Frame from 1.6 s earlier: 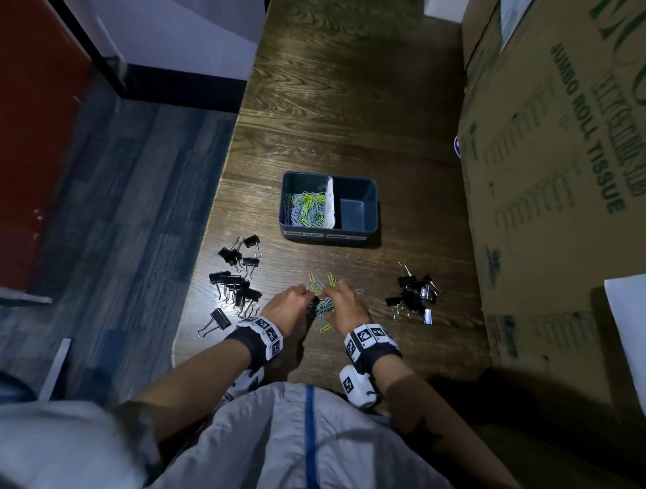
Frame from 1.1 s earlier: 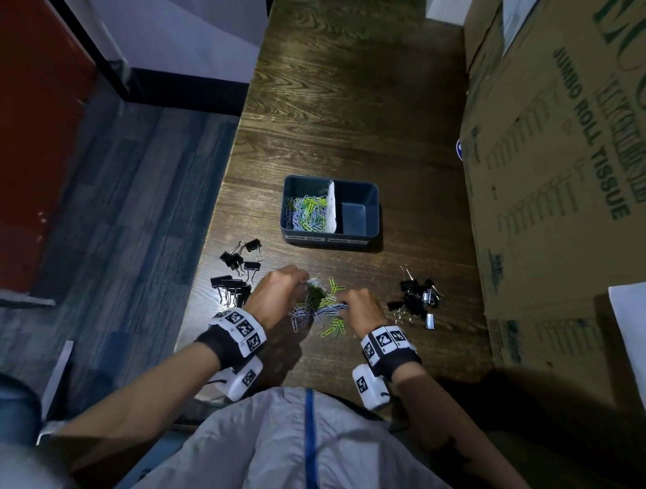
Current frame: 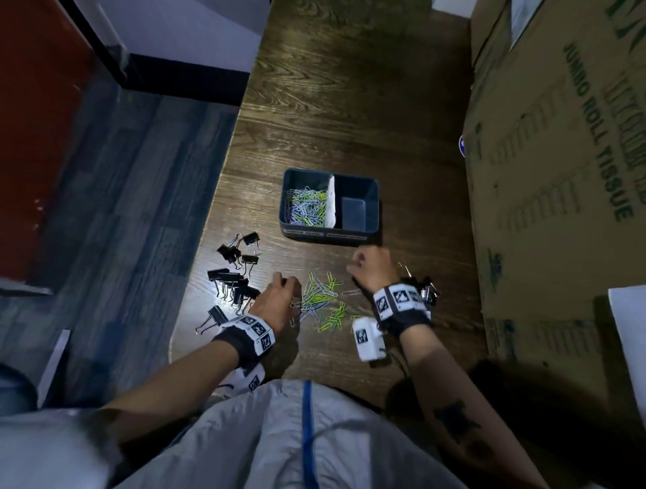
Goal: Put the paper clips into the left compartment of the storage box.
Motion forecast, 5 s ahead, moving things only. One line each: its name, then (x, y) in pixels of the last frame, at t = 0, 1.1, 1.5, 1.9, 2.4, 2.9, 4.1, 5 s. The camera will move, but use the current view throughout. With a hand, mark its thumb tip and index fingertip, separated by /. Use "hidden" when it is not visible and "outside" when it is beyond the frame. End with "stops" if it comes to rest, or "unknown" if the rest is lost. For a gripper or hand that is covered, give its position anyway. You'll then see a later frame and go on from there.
bunch of colored paper clips: (320, 300) (317, 306) (320, 315) (322, 301) stops
bunch of colored paper clips: hidden hidden hidden hidden (332, 309) (325, 222) hidden hidden
left hand: (295, 312)/(295, 286) (298, 323)/(306, 293) (313, 335)/(312, 281) (302, 309)/(306, 296) (311, 255)/(315, 256) (307, 221)/(306, 220) (283, 325)/(295, 289) (300, 308)/(306, 300)
right hand: (349, 268)/(350, 266) (330, 325)/(323, 297) (327, 342)/(320, 282) (338, 308)/(325, 297) (344, 298)/(334, 299) (334, 215)/(324, 216) (352, 322)/(339, 294) (334, 307)/(322, 297)

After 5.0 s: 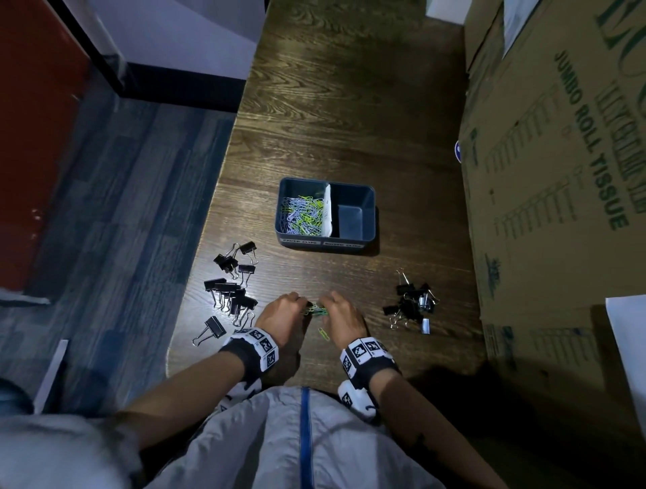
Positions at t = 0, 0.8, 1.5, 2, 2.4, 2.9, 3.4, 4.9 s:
left hand: (298, 318)/(304, 309) (317, 200)/(312, 191) (288, 341)/(287, 303) (294, 320)/(303, 309) (287, 334)/(292, 328) (305, 339)/(307, 297) (297, 315)/(299, 316) (287, 324)/(290, 301)
right hand: (331, 316)/(319, 305) (323, 281)/(319, 272) (338, 300)/(332, 275) (329, 325)/(319, 306) (330, 335)/(322, 315) (317, 337)/(316, 296) (340, 314)/(327, 308) (339, 325)/(343, 295)

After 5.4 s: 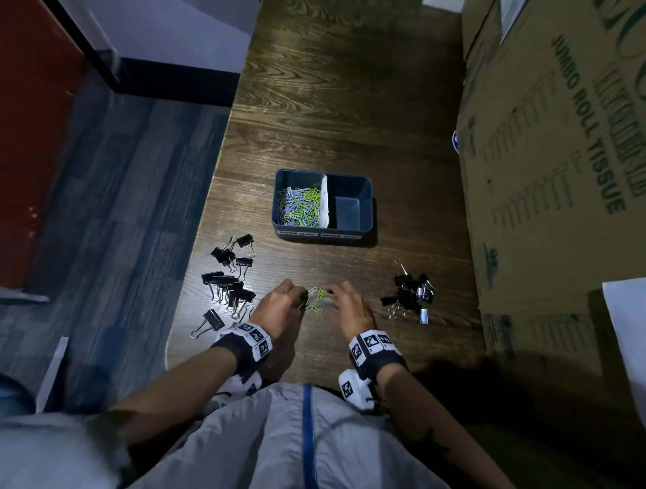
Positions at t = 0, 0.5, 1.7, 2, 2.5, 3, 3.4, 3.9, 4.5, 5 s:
bunch of black binder clips: (232, 253) (232, 253) (232, 253) (232, 253) (232, 253) (232, 253) (232, 253) (232, 253) (232, 253) (246, 249)
left hand: (294, 315)/(306, 293) (296, 328)/(313, 295) (298, 195)/(295, 189) (280, 270)/(286, 263) (293, 324)/(293, 309) (287, 325)/(286, 318) (288, 326)/(287, 318) (305, 255)/(305, 253) (273, 255)/(273, 254) (266, 260)/(247, 231)
right hand: (330, 315)/(322, 291) (329, 309)/(320, 300) (333, 292)/(328, 299) (308, 206)/(311, 203) (316, 315)/(309, 299) (321, 318)/(314, 324) (312, 318)/(313, 315) (314, 322)/(308, 317) (313, 211)/(313, 211) (393, 279)/(419, 259)

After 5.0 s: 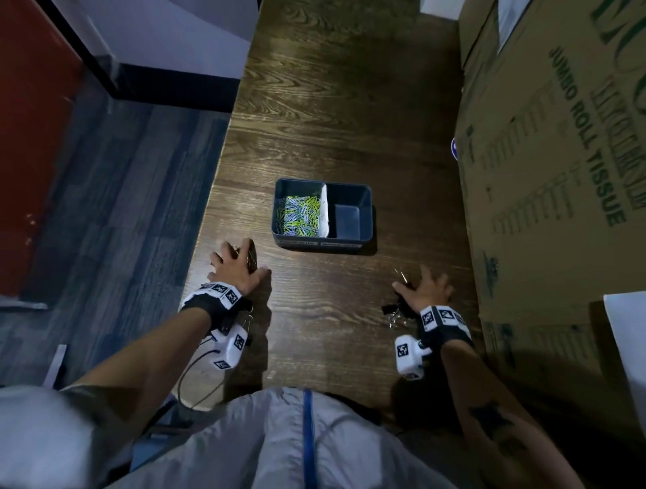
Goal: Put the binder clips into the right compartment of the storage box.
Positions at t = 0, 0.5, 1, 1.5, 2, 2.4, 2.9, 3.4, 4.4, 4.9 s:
bunch of black binder clips: (245, 258) (313, 299) (303, 299) hidden hidden hidden hidden hidden hidden hidden
bunch of black binder clips: (219, 301) (219, 301) (226, 304) (282, 304) (301, 299) hidden hidden hidden hidden hidden
bunch of black binder clips: (406, 302) (343, 293) (347, 301) (332, 298) (330, 308) (322, 301) (319, 296) (325, 298) (331, 306) (331, 306)
left hand: (266, 270)/(247, 240) (309, 311)/(316, 284) (216, 357)/(214, 281) (273, 331)/(286, 287) (273, 354)/(273, 290) (296, 332)/(299, 289) (306, 326)/(317, 259) (307, 303)/(315, 287) (337, 225)/(341, 217) (293, 348)/(312, 285)
right hand: (393, 287)/(419, 267) (335, 303)/(338, 277) (407, 309)/(431, 307) (339, 319)/(353, 293) (357, 360)/(366, 296) (341, 335)/(354, 298) (326, 330)/(322, 265) (337, 312)/(335, 281) (362, 229)/(362, 219) (345, 313)/(365, 263)

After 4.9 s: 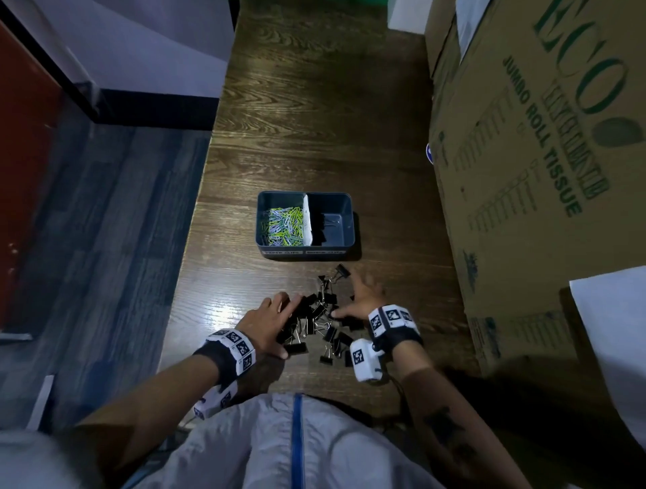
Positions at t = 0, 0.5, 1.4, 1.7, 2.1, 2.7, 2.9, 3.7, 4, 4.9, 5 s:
bunch of black binder clips: (317, 316) (312, 307) (325, 327) (325, 327) (325, 327) (318, 313) (317, 311) (316, 321) (316, 321) (311, 313) (311, 311)
black binder clip: hidden hidden hidden hidden hidden hidden hidden (336, 307) (346, 230) hidden hidden
left hand: (284, 358)/(299, 293) (296, 335)/(306, 292) (327, 227)/(332, 222) (311, 258)/(319, 259) (308, 325)/(320, 276) (295, 317)/(313, 282) (296, 317)/(306, 282) (326, 241)/(326, 234) (315, 246)/(321, 242) (295, 331)/(311, 287) (294, 326)/(305, 288)
right hand: (334, 318)/(350, 268) (320, 324)/(321, 283) (347, 299)/(344, 305) (355, 242)/(351, 246) (344, 261)/(349, 253) (340, 329)/(328, 296) (337, 326)/(328, 293) (346, 302)/(341, 299) (344, 237)/(343, 226) (326, 322)/(318, 289) (326, 323)/(323, 289)

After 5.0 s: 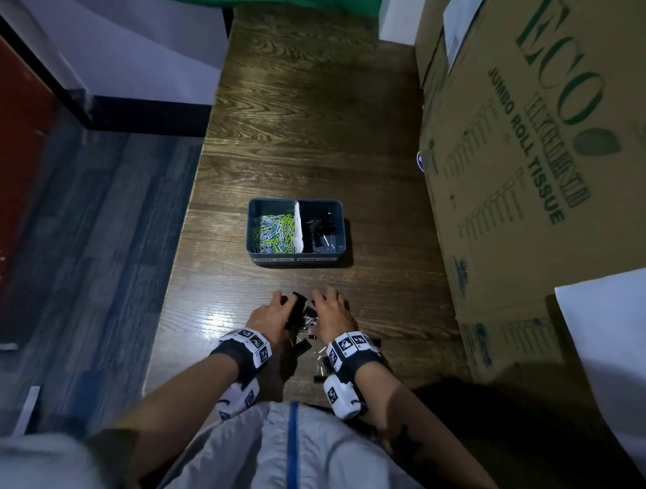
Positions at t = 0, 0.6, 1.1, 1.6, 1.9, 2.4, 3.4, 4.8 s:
bunch of black binder clips: (302, 319) (308, 323) (308, 323) (308, 323) (309, 321) (314, 316) (315, 325) (315, 325)
black binder clip: hidden (331, 295) (338, 231) hidden hidden hidden hidden hidden
left hand: (285, 334)/(297, 295) (284, 318)/(293, 303) (316, 252)/(322, 240) (290, 320)/(288, 290) (292, 339)/(304, 287) (293, 322)/(292, 305) (288, 352)/(292, 305) (321, 231)/(319, 224)
right hand: (317, 330)/(314, 296) (328, 298)/(329, 296) (333, 236)/(338, 224) (341, 342)/(356, 303) (325, 356)/(329, 307) (330, 325)/(331, 312) (346, 296)/(346, 263) (341, 273)/(338, 267)

